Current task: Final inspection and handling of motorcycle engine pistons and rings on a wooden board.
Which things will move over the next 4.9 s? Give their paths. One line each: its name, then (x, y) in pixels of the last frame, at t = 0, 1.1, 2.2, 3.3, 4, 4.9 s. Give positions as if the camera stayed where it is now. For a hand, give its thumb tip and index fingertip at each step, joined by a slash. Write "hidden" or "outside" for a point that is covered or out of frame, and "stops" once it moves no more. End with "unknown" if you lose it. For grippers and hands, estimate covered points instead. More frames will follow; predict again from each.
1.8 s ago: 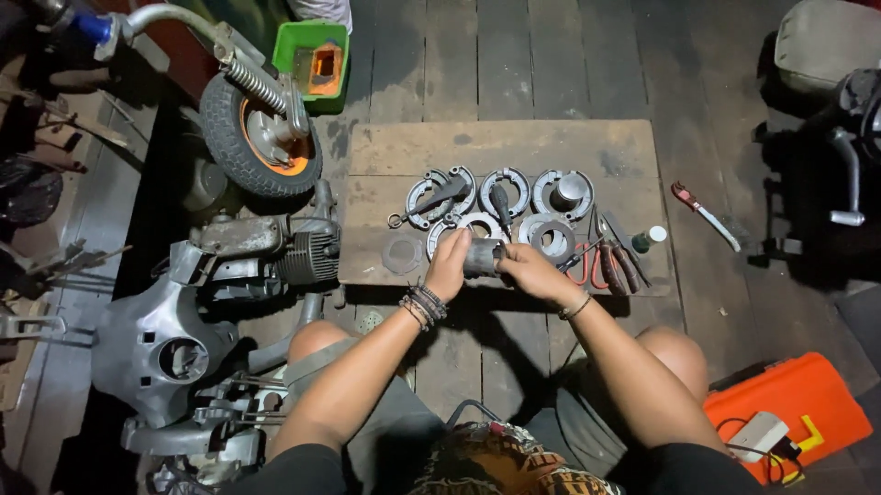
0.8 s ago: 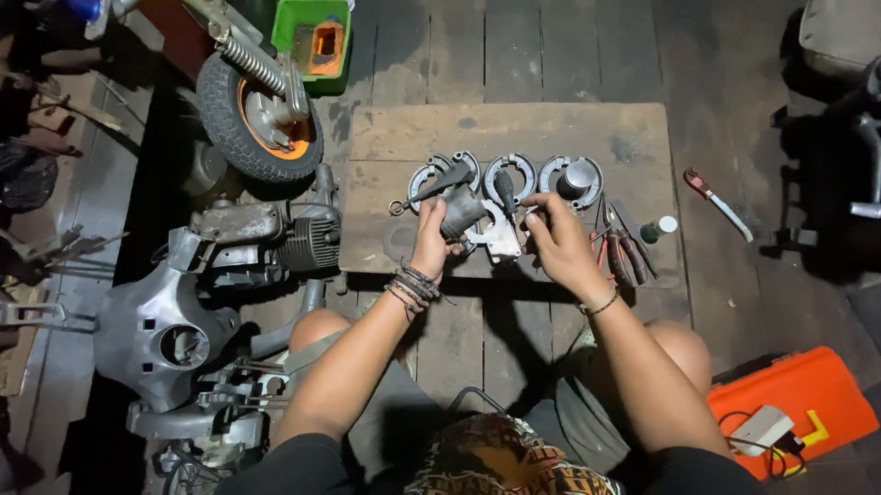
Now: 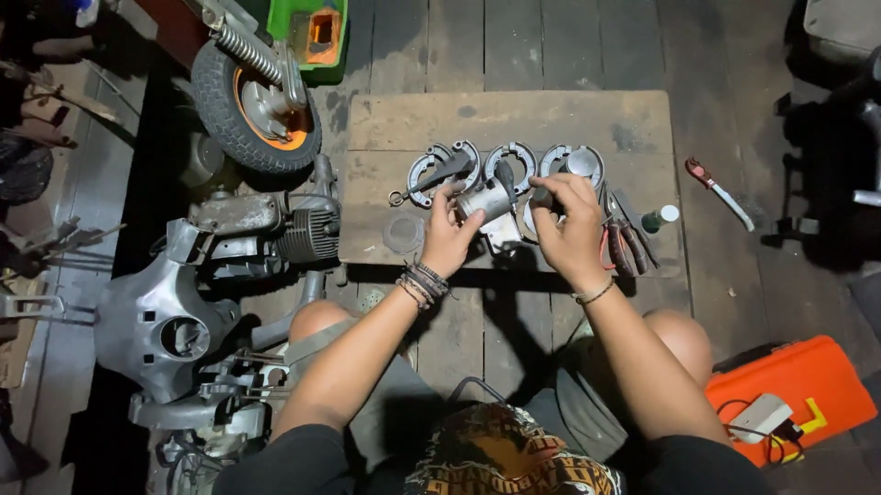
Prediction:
grey metal piston: (483, 202) (481, 199) (487, 204) (490, 205) (491, 203) (496, 221)
dark folded sandpaper piece: (542, 198) (515, 219) (519, 223) (521, 221) (532, 212) (536, 203)
left hand: (481, 211)/(462, 185) (489, 216)/(474, 180) (491, 224)/(484, 189) (495, 227)/(489, 193) (493, 224)/(485, 188) (504, 236)/(498, 199)
right hand: (539, 201)/(530, 180) (500, 218)/(505, 201) (506, 224)/(505, 208) (509, 226)/(517, 208) (518, 210)/(519, 199) (525, 206)/(529, 189)

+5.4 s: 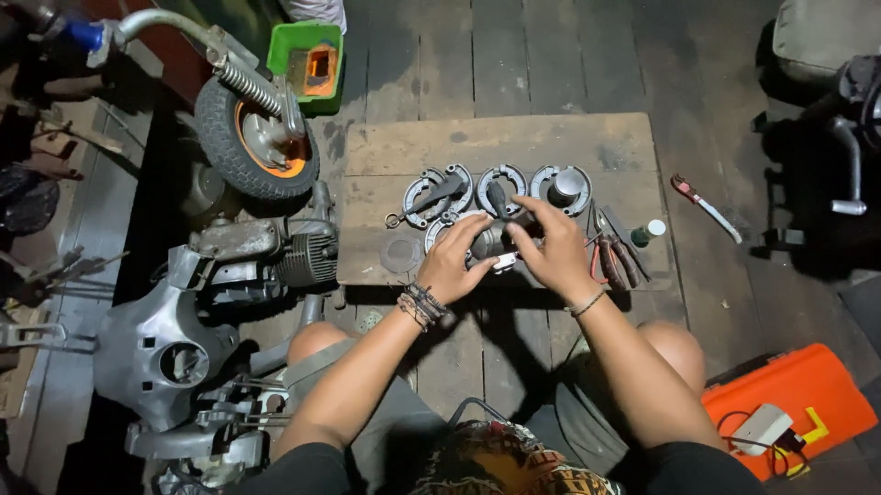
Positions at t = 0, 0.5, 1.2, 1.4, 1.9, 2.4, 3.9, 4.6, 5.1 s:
left hand: (497, 259)/(491, 219) (495, 255)/(488, 216) (491, 245)/(476, 208) (491, 248)/(479, 212) (496, 255)/(486, 218) (493, 257)/(489, 220) (493, 254)/(483, 216) (494, 258)/(489, 221) (494, 258)/(491, 221)
right hand: (510, 226)/(511, 197) (509, 226)/(511, 198) (511, 230)/(509, 220) (505, 235)/(506, 224) (507, 230)/(506, 216) stops

